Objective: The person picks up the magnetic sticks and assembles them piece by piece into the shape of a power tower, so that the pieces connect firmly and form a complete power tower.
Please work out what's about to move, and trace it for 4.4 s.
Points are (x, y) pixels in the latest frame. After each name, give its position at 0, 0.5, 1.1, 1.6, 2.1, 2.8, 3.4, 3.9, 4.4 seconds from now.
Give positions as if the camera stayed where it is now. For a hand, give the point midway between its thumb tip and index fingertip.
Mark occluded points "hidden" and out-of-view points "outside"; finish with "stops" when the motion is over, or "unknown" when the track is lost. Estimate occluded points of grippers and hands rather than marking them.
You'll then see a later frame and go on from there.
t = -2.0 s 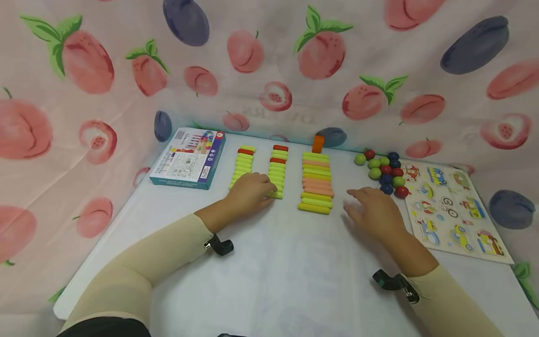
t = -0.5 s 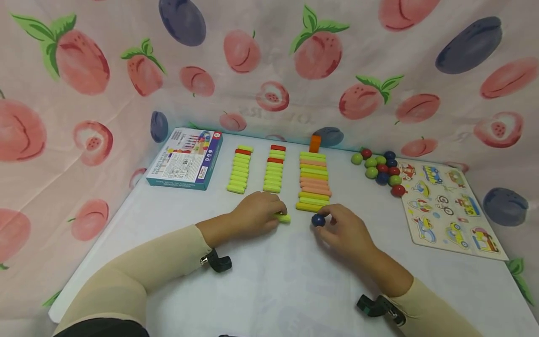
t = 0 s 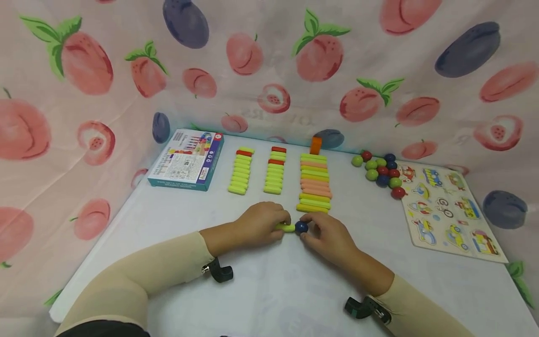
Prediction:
short lime magnetic stick: (287, 228) (285, 229) (290, 242) (294, 229) (295, 228) (275, 230) (269, 224) (268, 220) (266, 224)
dark blue magnetic ball: (302, 227) (299, 225) (294, 224) (280, 222) (280, 222) (272, 214) (267, 209) stops
red magnetic ball: (398, 193) (396, 195) (395, 196) (323, 230) (311, 234) (278, 247) (272, 240) (268, 236) (265, 238)
short lime magnetic stick: (272, 190) (272, 190) (272, 190) (272, 190) (272, 190) (272, 190) (273, 193) (282, 207) (279, 210)
left hand: (287, 228) (300, 218) (296, 224) (279, 221) (280, 220) (271, 213) (267, 208) (268, 205) (277, 208)

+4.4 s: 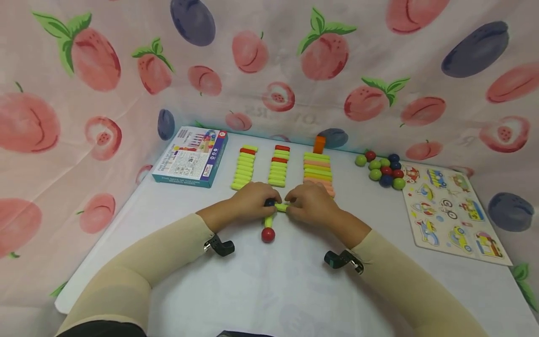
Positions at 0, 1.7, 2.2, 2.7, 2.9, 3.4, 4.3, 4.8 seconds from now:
short lime magnetic stick: (276, 183) (278, 230) (279, 232) (276, 236) (276, 237) (275, 239) (275, 229) (277, 232)
green magnetic ball: (375, 174) (375, 174) (374, 174) (326, 206) (303, 222) (293, 221) (289, 228) (293, 228)
left hand: (280, 206) (270, 231) (281, 209) (282, 213) (282, 213) (279, 228) (278, 229) (275, 206)
right hand: (289, 203) (286, 225) (375, 175) unknown

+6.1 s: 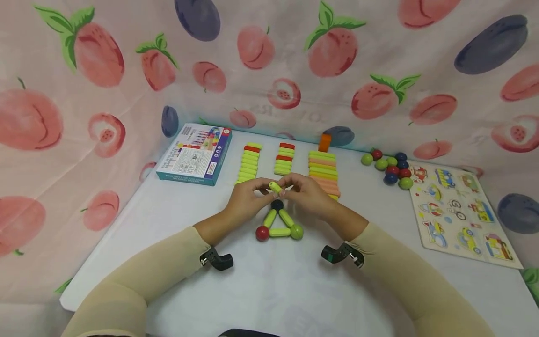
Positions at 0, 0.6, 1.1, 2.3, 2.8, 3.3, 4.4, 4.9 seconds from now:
short lime magnetic stick: (269, 218) (269, 218) (269, 218) (283, 234) (289, 237) (290, 242) stops
dark blue magnetic ball: (277, 205) (277, 205) (277, 205) (266, 225) (272, 236) (273, 245) stops
red magnetic ball: (263, 233) (263, 233) (263, 233) (297, 241) (306, 238) stops
short lime magnetic stick: (286, 218) (286, 218) (286, 218) (281, 217) (282, 221) (280, 227) stops
short lime magnetic stick: (280, 233) (280, 233) (280, 233) (295, 223) stops
green magnetic ball: (296, 232) (296, 232) (296, 232) (293, 209) (288, 209) stops
short lime magnetic stick: (275, 188) (280, 197) (278, 197) (267, 218) (272, 227) (274, 237) stops
short lime magnetic stick: (282, 172) (282, 172) (284, 177) (296, 200) (291, 200) (287, 205) stops
short lime magnetic stick: (283, 168) (283, 168) (283, 168) (283, 168) (282, 169) (306, 181) (310, 231) (310, 231)
left hand: (279, 191) (281, 203) (279, 205) (269, 227) (274, 236) (285, 202) (286, 210) (284, 211)
right hand: (280, 191) (294, 177) (289, 178) (301, 173) (288, 172) (305, 183) (317, 219) (349, 189)

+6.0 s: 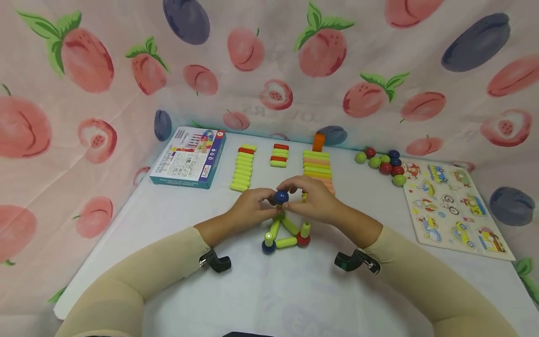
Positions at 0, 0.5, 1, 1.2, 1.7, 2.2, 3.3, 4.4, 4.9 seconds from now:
short lime magnetic stick: (286, 243) (286, 243) (286, 243) (286, 243) (286, 243) (286, 243) (289, 225) (289, 230) (289, 230)
dark blue magnetic ball: (268, 247) (268, 247) (268, 247) (268, 247) (268, 247) (268, 247) (305, 231) (300, 222) (300, 222)
red magnetic ball: (303, 241) (303, 241) (303, 241) (303, 241) (303, 241) (303, 241) (273, 218) (272, 244) (272, 244)
short lime magnetic stick: (275, 228) (275, 228) (275, 228) (275, 228) (275, 228) (275, 228) (292, 240) (302, 238) (302, 238)
short lime magnetic stick: (290, 227) (290, 227) (290, 227) (290, 227) (290, 227) (290, 227) (275, 227) (290, 249) (290, 249)
green magnetic ball: (280, 213) (280, 213) (280, 213) (280, 213) (280, 213) (280, 213) (276, 253) (306, 258) (306, 258)
short lime magnetic stick: (269, 239) (269, 239) (269, 239) (269, 239) (269, 239) (269, 239) (308, 224) (303, 213) (303, 213)
short lime magnetic stick: (280, 208) (280, 208) (280, 208) (280, 208) (280, 208) (280, 208) (277, 248) (310, 254) (310, 254)
short lime magnetic stick: (305, 230) (305, 230) (305, 230) (305, 230) (305, 230) (305, 230) (273, 212) hidden hidden
dark blue magnetic ball: (281, 197) (282, 197) (282, 197) (282, 197) (282, 197) (282, 197) (277, 238) (316, 247) (316, 247)
green magnetic ball: (399, 180) (370, 189) (343, 198) (331, 201) (310, 223) (309, 222) (272, 202) (275, 233) (275, 233)
left hand: (283, 207) (280, 214) (288, 219) (299, 223) (306, 230) (272, 199) (279, 257) (287, 201) (303, 217)

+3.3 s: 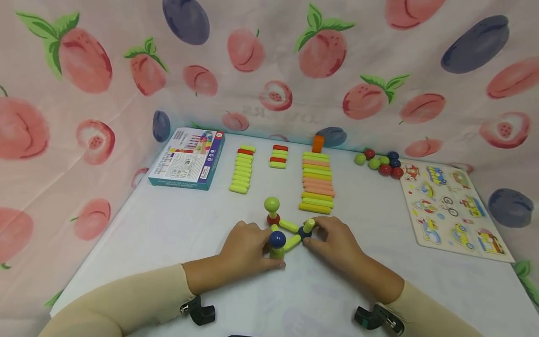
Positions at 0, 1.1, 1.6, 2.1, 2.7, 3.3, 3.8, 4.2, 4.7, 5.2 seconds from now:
dark blue magnetic ball: (305, 233) (300, 224) (300, 224) (300, 224) (300, 224) (295, 219) stops
red magnetic ball: (273, 220) (271, 246) stops
short lime magnetic stick: (292, 242) (302, 240) (302, 240) (302, 240) (302, 240) (301, 235) stops
short lime magnetic stick: (275, 228) (290, 251) stops
green magnetic ball: (276, 255) (306, 260) (306, 260) (306, 260) (306, 260) (307, 254) stops
short lime magnetic stick: (308, 226) (302, 215) (302, 215) (302, 215) (302, 215) (298, 212) stops
short lime magnetic stick: (277, 250) (310, 256) (310, 256) (310, 256) (310, 256) (310, 249) stops
dark blue magnetic ball: (277, 240) (316, 249) (316, 249) (316, 249) (316, 249) (317, 241) stops
green magnetic ball: (271, 204) (275, 234) stops
red magnetic ball: (384, 169) hidden (385, 170) (343, 175) (307, 206) (302, 202) (300, 201) (300, 201) (299, 200) (303, 203)
long yellow magnetic stick: (314, 209) (314, 209) (314, 209) (314, 209) (314, 209) (314, 209) (315, 207) (317, 221) (306, 226) (305, 227)
left hand: (279, 259) (286, 203) (303, 219) (304, 220) (287, 218) (276, 243) (283, 218) (299, 215) stops
right hand: (307, 235) (380, 175) (386, 171) (347, 177) (325, 222) (306, 254) (320, 213) (323, 224) (307, 228) (313, 237)

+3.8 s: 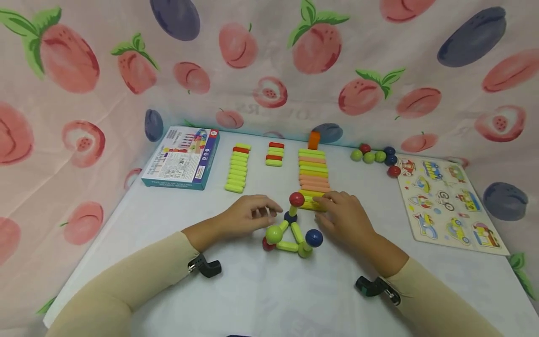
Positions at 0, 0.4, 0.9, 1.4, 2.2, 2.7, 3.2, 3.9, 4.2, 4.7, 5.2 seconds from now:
short lime magnetic stick: (283, 227) (283, 227) (283, 227) (283, 227) (291, 247) (291, 247) (291, 247) (291, 247) (291, 247) (290, 246) (304, 238)
dark blue magnetic ball: (290, 217) (290, 217) (290, 217) (290, 217) (275, 242) (274, 244) (274, 244) (274, 244) (274, 244) (272, 243) (292, 256)
red magnetic ball: (268, 244) (268, 244) (268, 244) (268, 244) (309, 252) (309, 252) (309, 252) (309, 252) (309, 252) (307, 250) (312, 229)
short lime magnetic stick: (297, 233) (297, 233) (297, 233) (297, 233) (285, 231) (287, 231) (287, 231) (287, 231) (287, 231) (285, 231) (293, 239)
short lime magnetic stick: (287, 247) (287, 247) (287, 247) (287, 247) (302, 234) (302, 234) (302, 234) (302, 234) (302, 234) (299, 232) (295, 225)
green magnetic ball: (305, 251) (305, 251) (305, 251) (305, 251) hidden hidden hidden hidden hidden hidden (279, 219)
short lime magnetic stick: (293, 211) (293, 211) (293, 211) (293, 211) (273, 236) (274, 236) (274, 236) (274, 236) (274, 236) (273, 237) (292, 252)
short lime magnetic stick: (308, 247) (308, 247) (308, 247) (308, 247) (299, 211) (299, 211) (299, 211) (299, 211) (299, 211) (297, 212) (279, 216)
short lime magnetic stick: hidden hidden hidden hidden (314, 244) (315, 245) (315, 245) (315, 245) (316, 247) (312, 247) (313, 220)
dark blue magnetic ball: (314, 238) (314, 238) (314, 238) (314, 238) (303, 200) (304, 200) (302, 199) (301, 201) (302, 202) (301, 201) (279, 205)
green magnetic ball: (274, 234) (274, 234) (274, 234) (274, 234) (321, 233) (326, 237) (326, 237) (326, 237) (330, 244) (319, 238) (319, 209)
red magnetic ball: (296, 199) (296, 199) (296, 198) (299, 201) (273, 224) (274, 224) (274, 224) (274, 224) (274, 224) (273, 224) (292, 242)
long yellow magnetic stick: (312, 206) (314, 219) (303, 225) (302, 226) (288, 221) (289, 221) (289, 221) (289, 221) (289, 221) (288, 220) (284, 231)
long lime magnetic stick: (311, 199) (311, 199) (311, 199) (311, 199) (311, 199) (318, 202) (321, 212) (306, 226) (306, 227) (305, 227) (296, 217)
left hand: (280, 217) (295, 214) (295, 213) (294, 214) (277, 243) (299, 199) (306, 201) (304, 203) (297, 203) (295, 210) (279, 219)
right hand: (317, 211) (320, 222) (304, 227) (310, 235) (301, 216) (316, 207) (321, 211) (308, 222) (318, 239) (313, 252) (315, 227)

